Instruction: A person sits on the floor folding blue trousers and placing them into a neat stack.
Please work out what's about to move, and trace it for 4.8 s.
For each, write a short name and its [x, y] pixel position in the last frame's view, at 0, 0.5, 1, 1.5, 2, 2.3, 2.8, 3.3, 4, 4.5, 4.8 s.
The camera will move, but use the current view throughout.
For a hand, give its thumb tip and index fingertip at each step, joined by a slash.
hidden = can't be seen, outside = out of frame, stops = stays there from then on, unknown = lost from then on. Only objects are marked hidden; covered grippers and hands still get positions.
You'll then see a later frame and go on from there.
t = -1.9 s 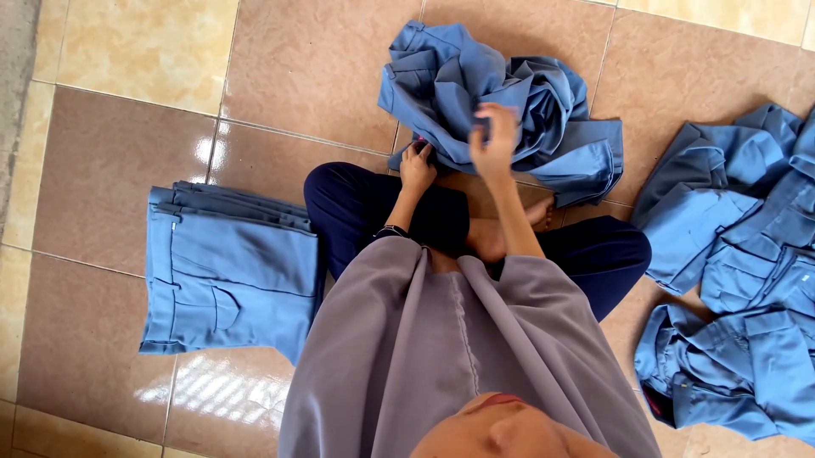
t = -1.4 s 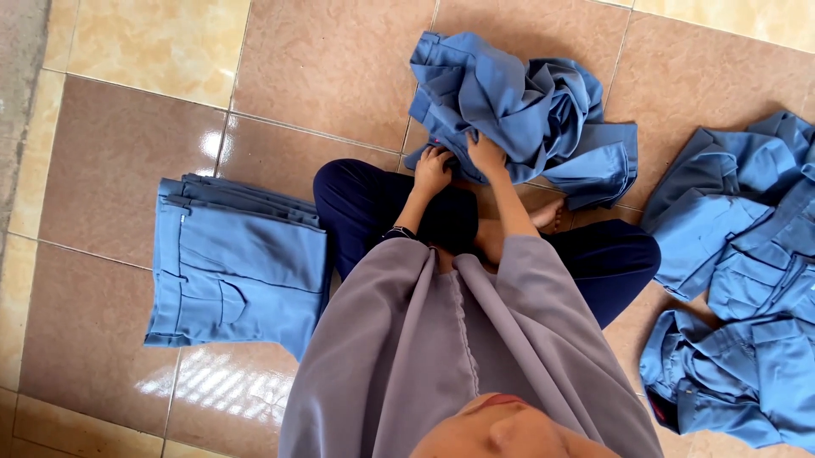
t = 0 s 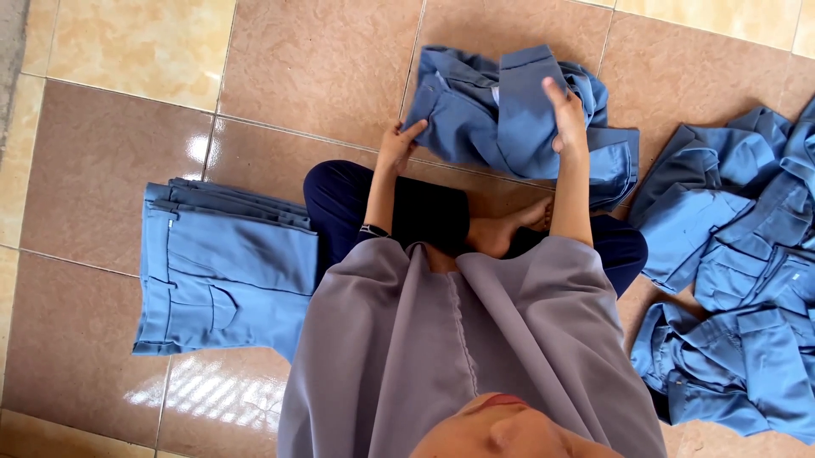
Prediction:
blue trousers: [516, 117] [493, 114] [504, 117] [479, 110] [471, 118] [462, 114] [530, 87] [517, 114] [521, 111] [526, 102] [506, 103]
left hand: [425, 121]/[417, 118] [400, 108]/[399, 84] [417, 103]/[392, 69] [353, 90]/[329, 68] [348, 86]/[327, 70] [330, 79]/[309, 66] [324, 95]/[319, 82] [433, 173]/[427, 164] [420, 154]/[420, 152] [425, 151]/[427, 141] [392, 108]/[404, 94]
right hand: [545, 76]/[544, 80] [502, 66]/[509, 65] [434, 149]/[425, 134] [492, 149]/[486, 148] [457, 189]/[470, 171] [539, 132]/[549, 115] [584, 118]/[593, 111] [527, 179]/[532, 168] [532, 172]/[536, 162] [548, 137]/[556, 135] [548, 158]/[541, 144]

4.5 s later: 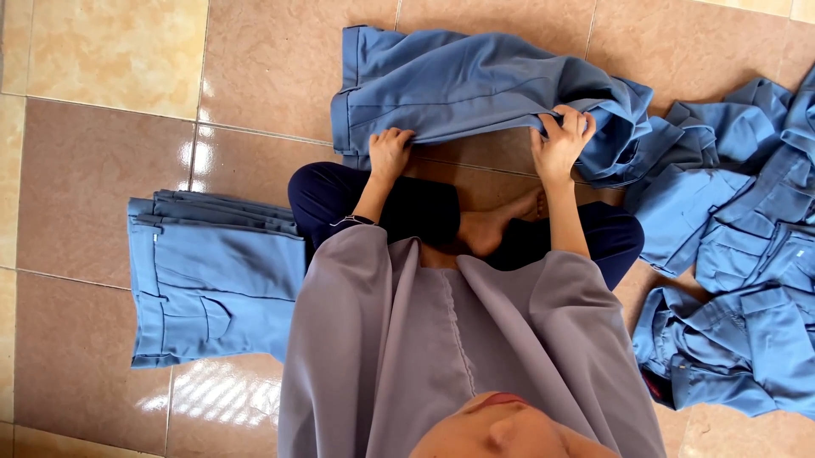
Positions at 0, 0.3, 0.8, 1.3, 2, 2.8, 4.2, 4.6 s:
blue trousers: [509, 87] [488, 89] [421, 78] [432, 96] [417, 71] [441, 92] [450, 103] [492, 26]
left hand: [411, 143]/[412, 133] [372, 102]/[383, 86] [305, 36]/[314, 17] [359, 36]/[375, 19] [303, 36]/[312, 22] [334, 54]/[343, 41] [320, 61]/[307, 68] [313, 37]/[290, 32]
right hand: [534, 121]/[541, 119] [536, 144]/[528, 129] [557, 126]/[554, 117] [505, 152]/[506, 126] [576, 101]/[584, 97] [565, 153]/[576, 121] [627, 115]/[618, 109] [720, 83]/[733, 55]

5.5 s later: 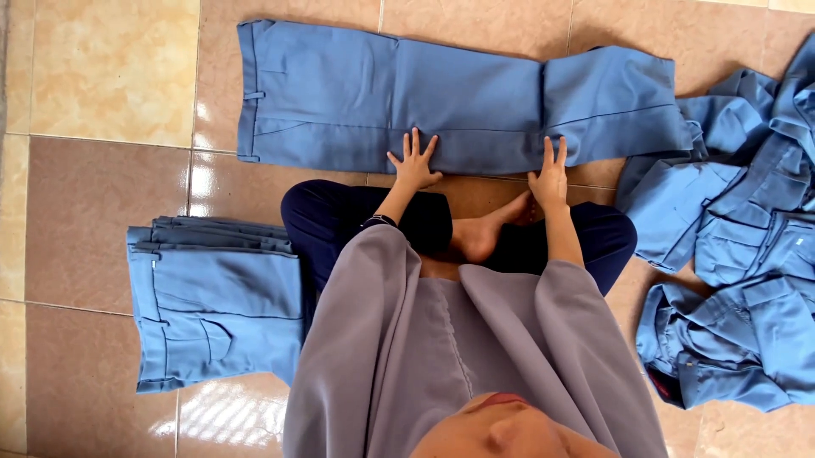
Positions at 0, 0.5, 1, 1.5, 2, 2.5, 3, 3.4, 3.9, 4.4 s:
blue trousers: [458, 107] [392, 98] [373, 94] [372, 93] [379, 96] [376, 98] [361, 97] stops
left hand: [439, 175]/[436, 135] [351, 155]/[343, 123] [393, 162]/[386, 124] [392, 159]/[384, 123] [391, 162]/[385, 127] [387, 158]/[383, 149] [350, 142]/[351, 138] [358, 147]/[357, 137] [375, 161]/[362, 124] [373, 159]/[362, 124]
right hand: [532, 173]/[546, 137] [531, 155]/[539, 138] [581, 143]/[584, 139] [587, 131]/[577, 139] [604, 90]/[609, 89] [572, 148]/[606, 151] [547, 166]/[569, 159] [559, 150]/[564, 149] [608, 92]/[604, 89] [578, 148]/[589, 137]

